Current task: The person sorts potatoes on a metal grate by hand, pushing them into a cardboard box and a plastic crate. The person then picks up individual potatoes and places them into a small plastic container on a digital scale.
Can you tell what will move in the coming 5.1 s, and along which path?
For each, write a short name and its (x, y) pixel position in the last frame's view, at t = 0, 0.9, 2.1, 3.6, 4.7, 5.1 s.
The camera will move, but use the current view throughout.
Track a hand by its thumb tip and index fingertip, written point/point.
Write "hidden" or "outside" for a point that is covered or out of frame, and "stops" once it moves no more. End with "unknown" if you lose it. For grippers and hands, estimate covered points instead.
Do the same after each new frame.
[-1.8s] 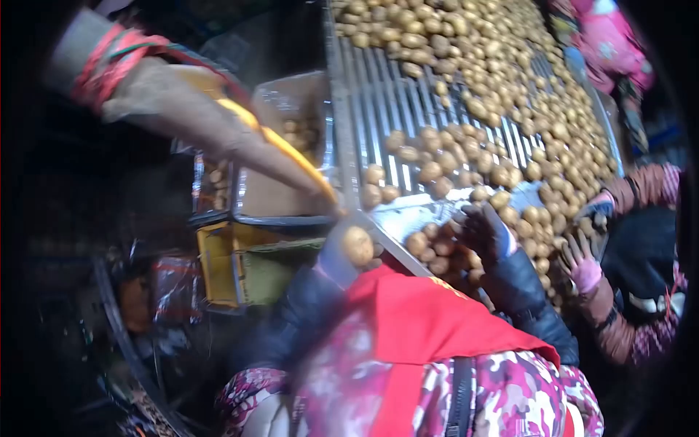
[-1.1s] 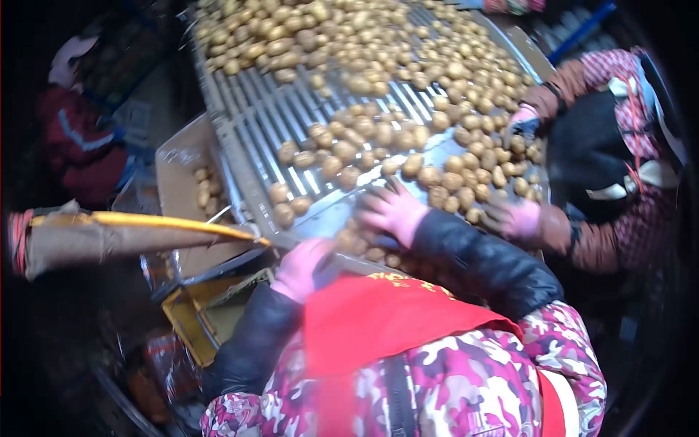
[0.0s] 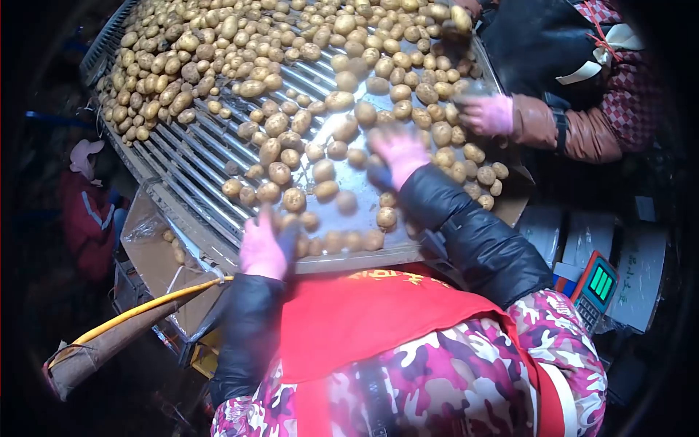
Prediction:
handful of small potatoes: hidden (278, 219) (267, 235) (268, 233) (258, 230) (259, 227)
left hand: (294, 227)/(265, 205) (256, 210)/(266, 198) (254, 220)/(272, 214) (250, 214)/(278, 210) (247, 214)/(267, 203) (244, 219)/(271, 201)
right hand: (376, 171)/(370, 143) (276, 163)/(277, 156) (219, 80)/(222, 76) (213, 130)/(212, 120) (223, 82)/(223, 76) (225, 107)/(225, 102)

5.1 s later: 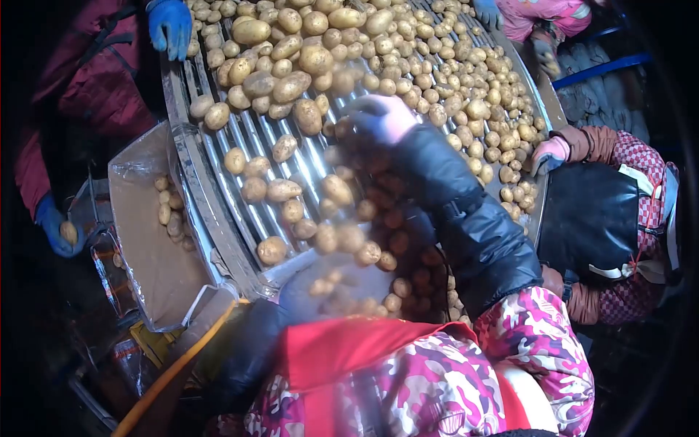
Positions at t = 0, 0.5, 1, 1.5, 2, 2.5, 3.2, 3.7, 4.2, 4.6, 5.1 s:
handful of small potatoes: (333, 288) (330, 290) (329, 288) (333, 287) (327, 294) (336, 299) (348, 314) (315, 313) (289, 345) (293, 341) (248, 384)
small brown potato: hidden hidden hidden hidden hidden hidden hidden hidden hidden (312, 289) (262, 337)
left hand: (325, 279)/(348, 261) (331, 280)/(346, 262) (324, 278)/(347, 260) (323, 250)/(349, 253) (317, 271)/(338, 271) (324, 272)/(350, 268) (335, 282)/(360, 285) (294, 288)/(321, 282) (262, 321)/(293, 328) (274, 317)/(299, 326) (220, 372)/(235, 363)
right hand: (349, 125)/(345, 113) (354, 135)/(351, 128) (316, 115)/(319, 99) (341, 177)/(345, 145) (360, 166)/(348, 146) (360, 278)/(355, 242) (423, 197)/(419, 189) (372, 218)/(366, 207) (324, 210)/(324, 199) (326, 297)/(311, 286) (224, 356)/(227, 352)

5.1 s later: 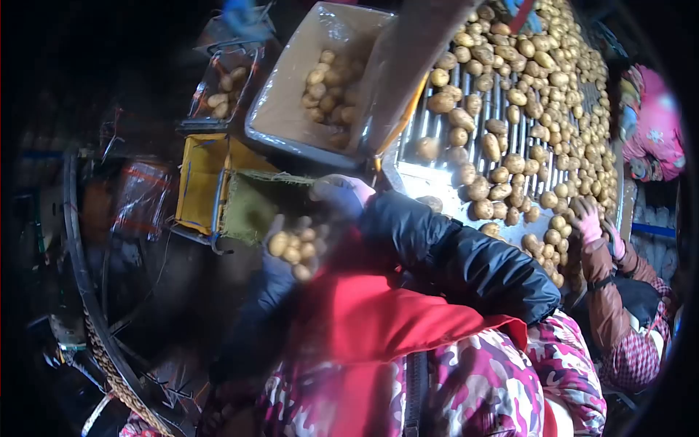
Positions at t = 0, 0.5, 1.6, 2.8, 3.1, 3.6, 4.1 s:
small brown potato: (406, 185) (323, 198) hidden hidden hidden hidden hidden
left hand: (278, 213)/(306, 214) (303, 220)/(291, 185) (407, 219)/(422, 209) (518, 149)/(520, 137) (511, 126)/(506, 121) (516, 173)/(525, 163) (475, 225)/(477, 226)
right hand: (311, 195)/(308, 200) (325, 212)/(305, 177) (461, 251)/(458, 225) (521, 166)/(533, 149) (529, 223)/(549, 206) (553, 166)/(556, 155) (524, 97)/(524, 85)

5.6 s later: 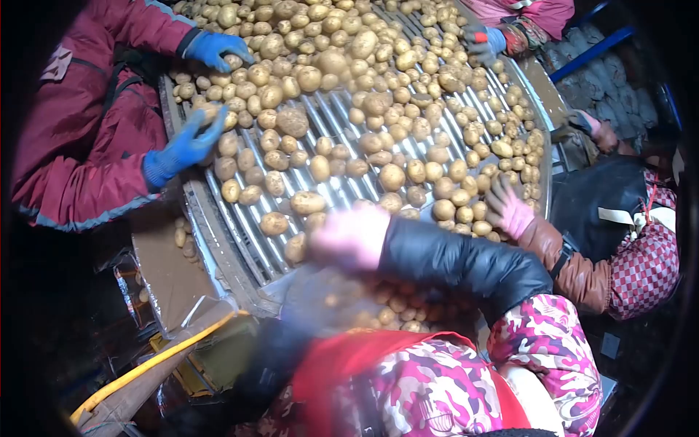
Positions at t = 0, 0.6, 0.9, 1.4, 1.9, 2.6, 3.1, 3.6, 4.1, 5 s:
handful of small potatoes: (339, 300) (333, 295) (333, 295) (337, 295) (340, 296) (341, 295) (339, 293) (338, 294) (332, 319) (325, 339)
left hand: (315, 274)/(345, 271) (326, 284)/(342, 283) (322, 279)/(339, 277) (331, 284)/(345, 277) (323, 283)/(350, 280) (335, 282)/(353, 278) (325, 281)/(347, 281) (329, 278)/(350, 275) (322, 303)/(341, 294) (316, 329)/(330, 319)
right hand: (331, 256)/(321, 241) (356, 143)/(353, 134) (369, 197)/(366, 187) (295, 196)/(291, 180) (330, 161)/(335, 146) (363, 172)/(363, 150) (337, 88)/(341, 84) (380, 141)/(388, 142) (351, 278)/(350, 271) (370, 262)/(369, 249)

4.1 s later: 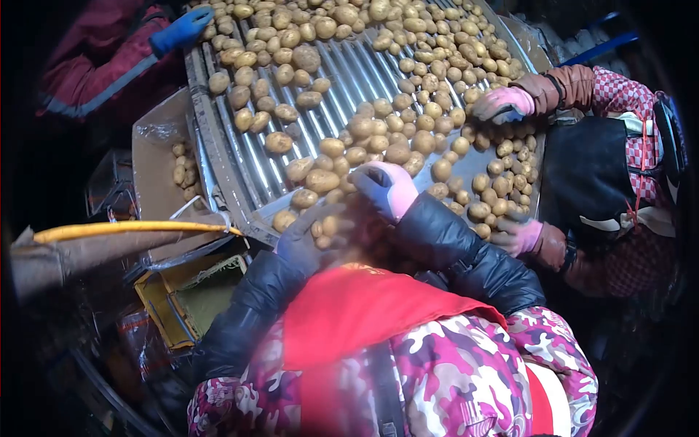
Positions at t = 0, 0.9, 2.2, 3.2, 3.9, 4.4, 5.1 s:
handful of small potatoes: (328, 231) (318, 254) (226, 288) hidden hidden hidden hidden
round yellow potato: hidden hidden (345, 226) (87, 359) hidden hidden hidden
left hand: (320, 208)/(340, 206) (310, 237)/(326, 230) (220, 287)/(206, 281) (85, 339)/(74, 352) (234, 277)/(232, 265) (331, 204)/(332, 164) (322, 199)/(315, 167)
right hand: (352, 181)/(351, 180) (371, 179)/(371, 170) (318, 205)/(311, 211) (391, 167)/(378, 171) (418, 173)/(435, 152) (383, 234)/(373, 195) (369, 98)/(371, 88)

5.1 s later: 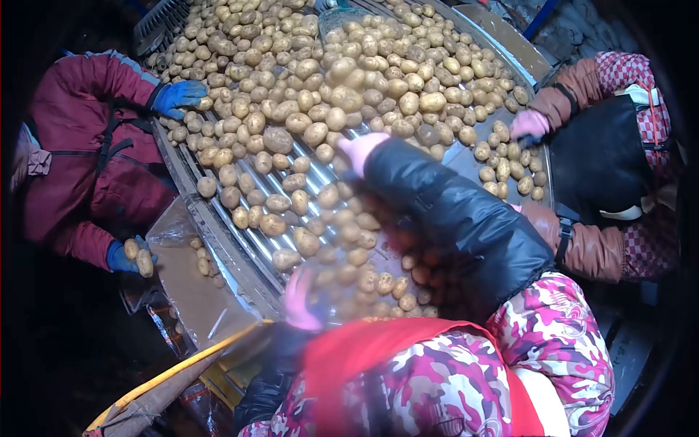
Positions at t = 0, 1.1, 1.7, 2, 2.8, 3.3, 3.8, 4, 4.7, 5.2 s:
pair of large potatoes: hidden (320, 305) (329, 296) (346, 321) (278, 375) (170, 352) hidden hidden hidden hidden
large oval potato: hidden hidden (342, 200) (369, 296) (359, 302) (367, 299) (302, 340) (300, 337) (183, 366) hidden
left hand: (331, 287)/(316, 262) (316, 284)/(338, 278) (330, 293)/(329, 265) (341, 298)/(350, 277) (256, 374)/(265, 352) (166, 374)/(173, 363) (300, 339)/(300, 302) (273, 323)/(309, 303) (173, 375)/(174, 363) (291, 354)/(285, 339)
right hand: (348, 170)/(348, 155) (263, 161)/(261, 142) (341, 249)/(323, 237) (372, 315)/(351, 293) (347, 305)/(337, 300) (359, 266)/(341, 282) (343, 281)/(325, 279) (367, 277)/(361, 258) (378, 288)/(371, 271) (375, 312)/(361, 289)

